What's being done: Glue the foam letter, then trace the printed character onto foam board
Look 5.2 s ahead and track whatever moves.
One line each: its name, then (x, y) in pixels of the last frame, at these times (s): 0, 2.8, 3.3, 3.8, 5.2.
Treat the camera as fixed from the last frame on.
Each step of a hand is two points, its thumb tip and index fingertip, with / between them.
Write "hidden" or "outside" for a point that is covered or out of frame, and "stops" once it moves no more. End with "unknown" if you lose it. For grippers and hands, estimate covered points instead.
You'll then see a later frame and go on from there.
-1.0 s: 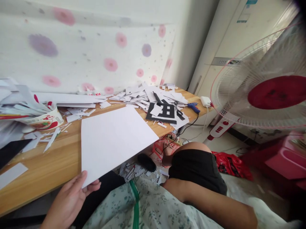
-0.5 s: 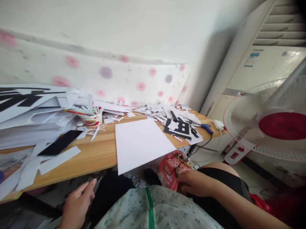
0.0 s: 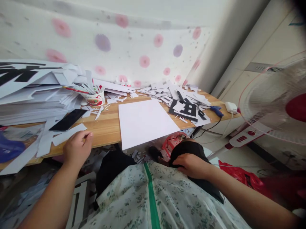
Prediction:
paper sheet printed with black character 炒: (17, 74) outside outside hidden (144, 124)
left hand: (92, 135)/(92, 135) (36, 76)/(31, 77) outside unknown

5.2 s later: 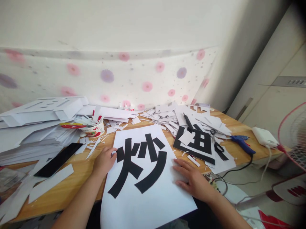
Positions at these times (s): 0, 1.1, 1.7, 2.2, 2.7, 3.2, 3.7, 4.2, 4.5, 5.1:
left hand: (115, 153)/(117, 150) (150, 228)/(153, 183) (143, 204)/(150, 177) (144, 195)/(143, 166) (138, 160)/(134, 146) (137, 160)/(134, 147) unknown
right hand: (177, 182)/(172, 168) (180, 184)/(173, 167) (155, 203)/(151, 174) (157, 202)/(150, 175) (157, 206)/(149, 176) (156, 208)/(149, 177) (133, 213)/(127, 188) (111, 226)/(104, 206) (110, 227)/(105, 203) (140, 211)/(135, 190)

